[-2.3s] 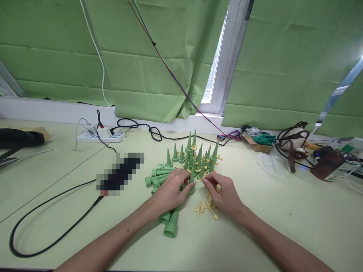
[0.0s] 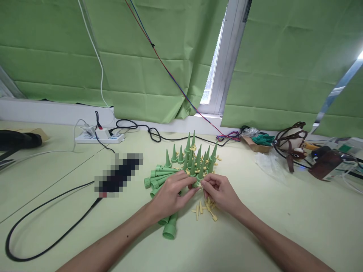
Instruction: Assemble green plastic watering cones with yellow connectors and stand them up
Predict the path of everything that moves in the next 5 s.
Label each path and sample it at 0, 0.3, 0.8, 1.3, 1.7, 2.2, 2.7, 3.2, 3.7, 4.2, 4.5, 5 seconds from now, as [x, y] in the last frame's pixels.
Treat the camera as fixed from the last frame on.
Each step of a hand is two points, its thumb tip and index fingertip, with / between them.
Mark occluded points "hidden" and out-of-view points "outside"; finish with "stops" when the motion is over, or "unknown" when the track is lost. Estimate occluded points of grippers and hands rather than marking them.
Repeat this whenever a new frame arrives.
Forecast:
green plastic watering cone: [196, 183] [199, 179] [200, 187] [200, 189] [200, 189] [199, 184] [198, 185] [197, 182] [198, 182] [202, 178] [201, 186] [202, 192]
left hand: [197, 188]/[198, 187] [194, 187]/[200, 178] [198, 181]/[190, 194] [200, 189]/[192, 191] [194, 188]/[200, 185] [193, 182]/[192, 187] [199, 182]/[189, 195] [200, 191]/[192, 192] [198, 189]/[200, 185] [196, 180]/[194, 191] [198, 181]/[189, 198] [201, 190]/[190, 193]
right hand: [200, 180]/[205, 191] [203, 176]/[206, 186] [207, 178]/[206, 185] [207, 179]/[207, 186] [205, 179]/[206, 189] [207, 179]/[207, 186] [207, 181]/[206, 188] [205, 181]/[206, 190] [203, 180]/[206, 190] [210, 176]/[208, 182] [208, 179]/[205, 186] [208, 179]/[207, 187]

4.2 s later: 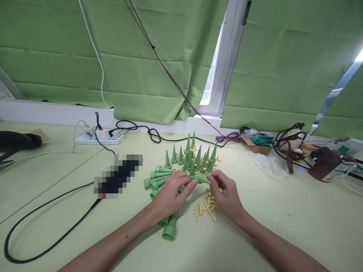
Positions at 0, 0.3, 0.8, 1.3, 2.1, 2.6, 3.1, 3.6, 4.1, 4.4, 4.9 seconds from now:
green plastic watering cone: [201, 179] [200, 187] [202, 193] [199, 186] [198, 185] [198, 184] [197, 181] [199, 182] [202, 179] [201, 187] [201, 191]
left hand: [196, 181]/[193, 192] [198, 182]/[188, 198] [201, 191]/[190, 193] [197, 190]/[200, 183] [195, 184]/[194, 192] [198, 182]/[192, 194] [199, 190]/[195, 190] [196, 190]/[203, 185] [193, 180]/[194, 185] [198, 183]/[189, 198] [200, 188]/[196, 195]
right hand: [209, 177]/[207, 183] [207, 180]/[205, 187] [208, 180]/[207, 188] [206, 181]/[205, 189] [207, 181]/[205, 186] [207, 181]/[205, 188] [206, 181]/[206, 189] [204, 180]/[207, 191] [209, 176]/[208, 183] [208, 179]/[205, 185] [207, 181]/[205, 187]

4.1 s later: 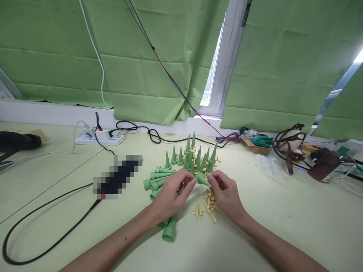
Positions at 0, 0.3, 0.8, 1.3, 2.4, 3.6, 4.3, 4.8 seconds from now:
green plastic watering cone: [202, 180] [201, 188] [201, 192] [200, 189] [199, 184] [196, 188] [199, 183] [202, 183]
left hand: [193, 181]/[194, 186] [198, 184]/[189, 199] [200, 189]/[196, 196] [201, 195]/[192, 194] [194, 183]/[192, 194] [201, 199]/[190, 200] [196, 187]/[197, 181] [197, 185]/[192, 186]
right hand: [209, 177]/[208, 184] [208, 180]/[205, 186] [207, 182]/[205, 188] [207, 182]/[206, 191] [207, 182]/[205, 188] [203, 186]/[205, 195] [205, 180]/[205, 189] [209, 178]/[207, 186]

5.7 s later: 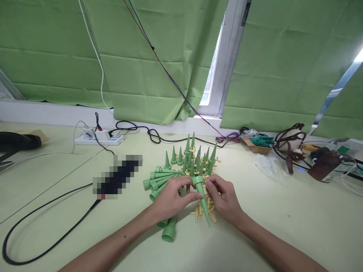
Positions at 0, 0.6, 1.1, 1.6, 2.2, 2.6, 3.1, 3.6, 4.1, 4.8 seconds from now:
green plastic watering cone: [202, 195] [198, 191] [200, 187] [197, 186] [197, 186] [195, 182] stops
yellow plastic connector: [205, 184] [205, 183] [205, 182] [202, 186] [201, 187] [199, 185] [198, 192] stops
left hand: [203, 193]/[192, 197] [195, 191]/[199, 189] [197, 179]/[190, 197] [199, 187]/[194, 195] [199, 189]/[191, 195] [197, 183]/[195, 187] [197, 181]/[191, 192] stops
right hand: [207, 182]/[207, 191] [204, 182]/[206, 194] [208, 181]/[206, 190] [205, 184]/[204, 192] [203, 182]/[206, 193] [202, 183]/[203, 192] [194, 195]/[201, 198] [194, 197]/[201, 202] stops

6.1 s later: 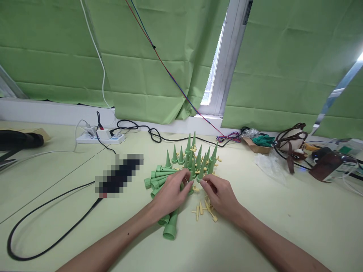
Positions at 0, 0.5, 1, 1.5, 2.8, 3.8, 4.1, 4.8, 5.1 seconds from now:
small yellow plastic valve piece: hidden hidden hidden [209, 189] [207, 189] [201, 190] stops
left hand: [193, 181]/[191, 183] [194, 180]/[191, 181] [198, 190]/[197, 194] [197, 192]/[197, 195] [198, 191]/[198, 193] [195, 187]/[195, 194] [194, 184]/[195, 193] stops
right hand: [203, 182]/[203, 188] [202, 186]/[202, 191] [209, 177]/[214, 187] [211, 190]/[213, 194] [207, 191]/[207, 194] [201, 192]/[199, 191] [201, 192]/[198, 190] [202, 190]/[199, 188] [203, 190]/[200, 189]

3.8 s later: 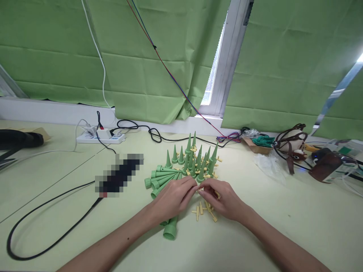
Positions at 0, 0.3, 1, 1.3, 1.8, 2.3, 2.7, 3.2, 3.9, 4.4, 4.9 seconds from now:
yellow plastic connector: [195, 189] [195, 189] [195, 189] [195, 189] [195, 189] [197, 189] [195, 185] [195, 180] [196, 182] stops
small yellow plastic valve piece: [201, 190] [200, 188] [201, 187] [202, 187] [202, 186] [204, 180] [203, 181] [202, 181] [201, 182] stops
left hand: [195, 187]/[196, 194] [195, 184]/[195, 193] [195, 185]/[195, 192] [195, 183]/[193, 191] [188, 174]/[186, 182] [195, 185]/[187, 189] [193, 180]/[186, 187] [191, 176]/[184, 185] [192, 178]/[185, 186] [194, 179]/[187, 188] [196, 182]/[197, 183]
right hand: [201, 192]/[199, 192] [201, 192]/[198, 190] [203, 190]/[200, 188] [204, 190]/[201, 189] [204, 188]/[202, 188] [205, 182]/[204, 181] [205, 182]/[203, 182] [204, 182]/[204, 183] [203, 184]/[202, 185] stops

